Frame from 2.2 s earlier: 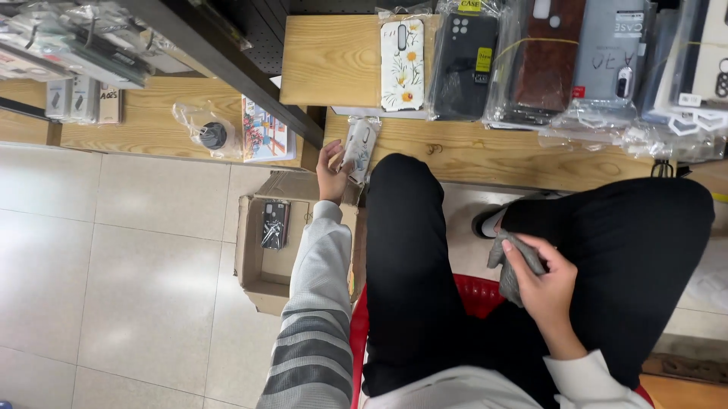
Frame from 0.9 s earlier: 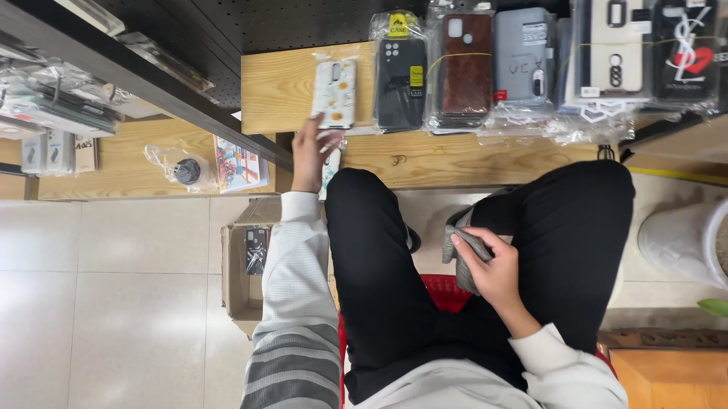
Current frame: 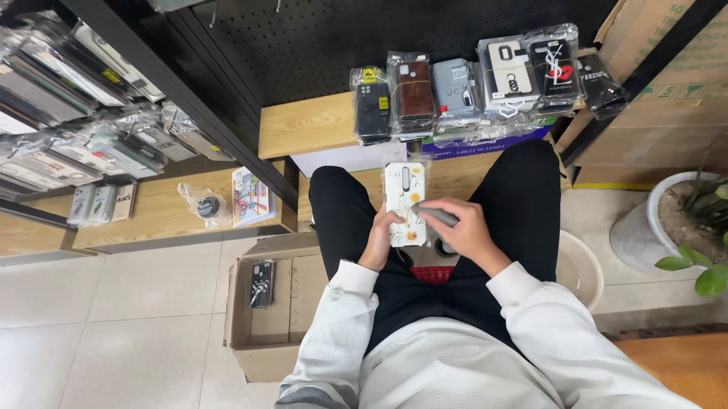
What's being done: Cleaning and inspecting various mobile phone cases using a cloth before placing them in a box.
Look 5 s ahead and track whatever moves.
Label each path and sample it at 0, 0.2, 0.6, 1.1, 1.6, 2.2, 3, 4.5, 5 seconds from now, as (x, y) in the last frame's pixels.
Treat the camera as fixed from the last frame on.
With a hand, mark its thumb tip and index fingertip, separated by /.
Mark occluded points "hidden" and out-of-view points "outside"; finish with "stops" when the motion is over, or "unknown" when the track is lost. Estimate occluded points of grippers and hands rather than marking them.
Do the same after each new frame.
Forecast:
white phone case with yellow daisies: (406, 203) (413, 212) (403, 207) (403, 208) (415, 212) (412, 211) (422, 227) (398, 207) (400, 207)
gray cleaning cloth: (438, 216) (442, 211) (427, 224) (430, 221) (443, 209) (428, 227) (449, 206) (417, 236) (418, 234)
left hand: (403, 219)/(401, 190) (409, 225)/(410, 193) (404, 224)/(399, 190) (405, 224)/(401, 192) (411, 227)/(415, 199) (400, 199)/(404, 192) (406, 205)/(427, 211) (378, 190)/(388, 182) (397, 190)/(397, 188)
right hand: (423, 211)/(417, 204) (428, 205)/(426, 198) (415, 220)/(410, 214) (418, 218)/(413, 211) (429, 206)/(428, 199) (415, 221)/(408, 215) (437, 195)/(437, 190) (404, 234)/(398, 229) (406, 232)/(400, 226)

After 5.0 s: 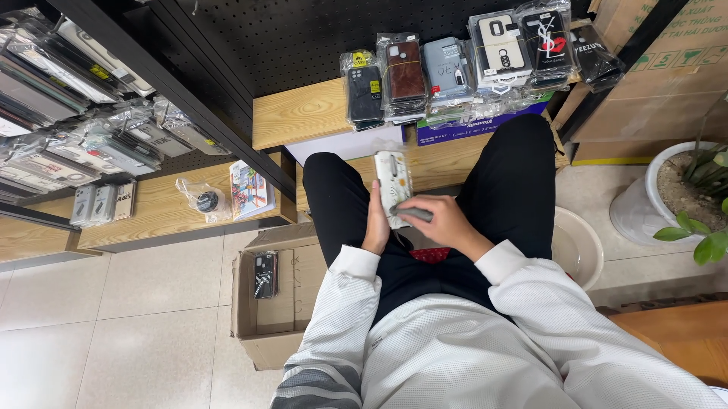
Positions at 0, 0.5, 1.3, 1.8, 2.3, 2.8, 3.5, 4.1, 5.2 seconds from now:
white phone case with yellow daisies: (394, 187) (400, 188) (384, 183) (414, 195) (418, 198) (422, 198) (393, 184) (388, 184) (418, 204)
gray cleaning cloth: (414, 216) (433, 194) (424, 202) (448, 184) (453, 180) (455, 180) (428, 197) (423, 204) (446, 186)
left hand: (389, 171)/(391, 170) (399, 182)/(389, 169) (373, 181)/(375, 174) (417, 187)/(407, 176) (424, 194)/(422, 177) (420, 197)/(423, 182) (392, 176)/(386, 169) (383, 174)/(376, 172) (423, 200)/(425, 189)
right hand: (402, 214)/(395, 209) (420, 192)/(417, 185) (411, 198)/(406, 191) (431, 175)/(432, 169) (444, 170)/(443, 164) (446, 167)/(444, 162) (413, 192)/(411, 185) (407, 200)/(404, 193) (432, 177)/(428, 172)

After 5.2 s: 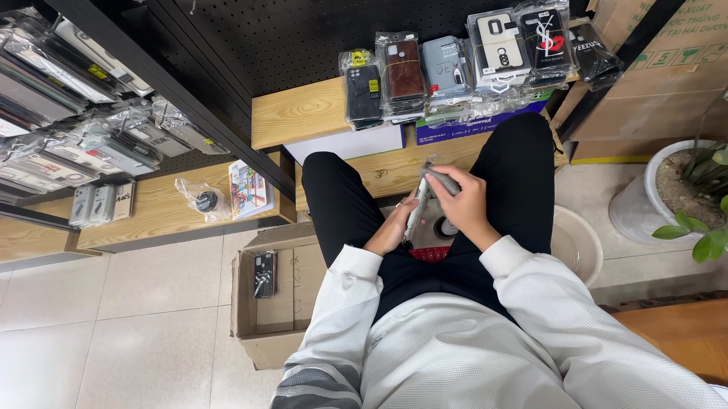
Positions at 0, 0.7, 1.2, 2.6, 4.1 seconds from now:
white phone case with yellow daisies: (417, 202) (399, 188) (388, 187) (419, 196) (425, 199)
gray cleaning cloth: (445, 184) (412, 215) (409, 222) (454, 178) (453, 174)
left hand: (422, 198)/(424, 187) (377, 178)/(406, 172) (383, 181)/(399, 182) (423, 193)/(416, 179) (425, 205)/(426, 183)
right hand: (431, 176)/(427, 171) (399, 211)/(393, 205) (395, 221)/(389, 218) (444, 166)/(444, 160) (444, 164)/(444, 159)

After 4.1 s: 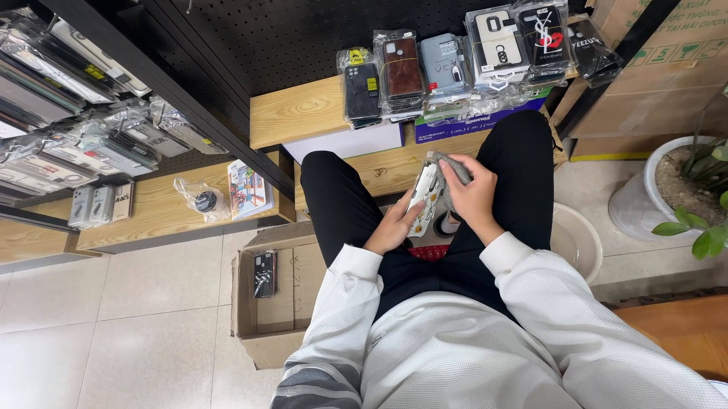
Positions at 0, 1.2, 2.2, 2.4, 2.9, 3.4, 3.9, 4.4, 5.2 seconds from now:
white phone case with yellow daisies: (424, 198) (409, 193) (408, 196) (416, 198) (416, 199) (407, 187) (396, 183) (414, 196) (413, 199)
gray cleaning cloth: (453, 173) (450, 177) (429, 191) (443, 181) (442, 183) (445, 180) (428, 192) (453, 176) (431, 193)
left hand: (424, 204)/(426, 182) (398, 190)/(404, 195) (397, 184)/(409, 175) (413, 188)/(418, 179) (419, 188)/(420, 180) (397, 180)/(397, 172) (377, 178)/(390, 174) (408, 187)/(416, 179) (405, 175)/(418, 179)
right hand: (443, 163)/(443, 158) (435, 167)/(436, 161) (412, 187)/(411, 179) (426, 173)/(427, 167) (423, 175)/(422, 170) (429, 174)/(429, 168) (413, 188)/(411, 181) (439, 163)/(438, 157) (417, 185)/(412, 178)

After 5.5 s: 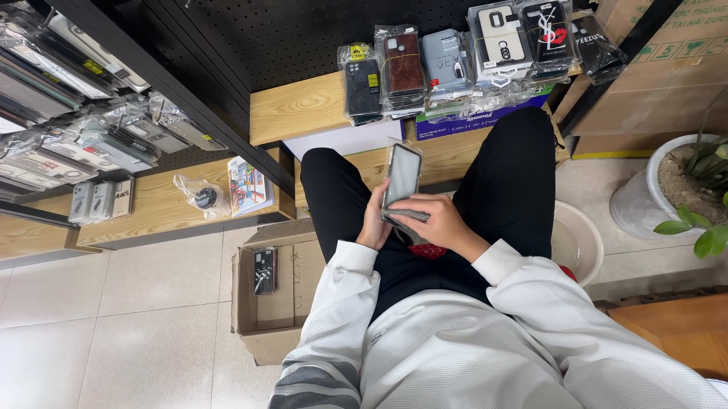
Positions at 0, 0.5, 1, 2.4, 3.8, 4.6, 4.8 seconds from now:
white phone case with yellow daisies: (402, 184) (383, 177) (397, 181) (416, 196) (415, 192) (386, 177) (401, 184)
gray cleaning cloth: (407, 217) (404, 220) (425, 193) (440, 184) (454, 173) (424, 196) (445, 178)
left hand: (384, 179)/(400, 180) (367, 173)/(389, 174) (380, 173)/(399, 174) (410, 183)/(417, 185) (416, 193)/(420, 171) (369, 176)/(385, 174) (382, 185)/(397, 185)
right hand: (394, 212)/(385, 206) (395, 214)/(385, 209) (413, 188)/(409, 181) (423, 176)/(420, 168) (442, 162)/(442, 157) (411, 189)/(408, 182) (429, 170)/(429, 163)

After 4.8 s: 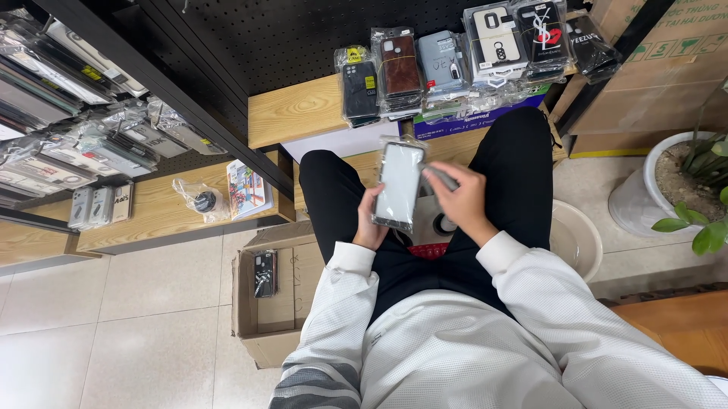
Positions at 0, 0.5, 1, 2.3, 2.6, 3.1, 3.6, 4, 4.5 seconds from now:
white phone case with yellow daisies: (399, 185) (386, 180) (397, 183) (415, 195) (399, 185) (411, 192) (394, 183) (374, 178) (416, 196)
gray cleaning cloth: (442, 178) (420, 197) (433, 184) (448, 174) (427, 189) (445, 176) (431, 188) (415, 207) (450, 173)
left hand: (380, 186)/(395, 186) (370, 178)/(385, 176) (383, 174)/(406, 176) (420, 196)/(417, 177) (404, 183)/(394, 169) (413, 192)/(407, 174) (393, 182)/(386, 169) (375, 179)/(366, 168) (423, 197)/(408, 175)
right hand: (426, 170)/(426, 164) (407, 191)/(403, 185) (419, 181)/(418, 172) (436, 164)/(433, 158) (414, 185)/(408, 177) (432, 167)/(428, 161) (417, 183)/(412, 175) (407, 203)/(398, 198) (436, 164)/(436, 157)

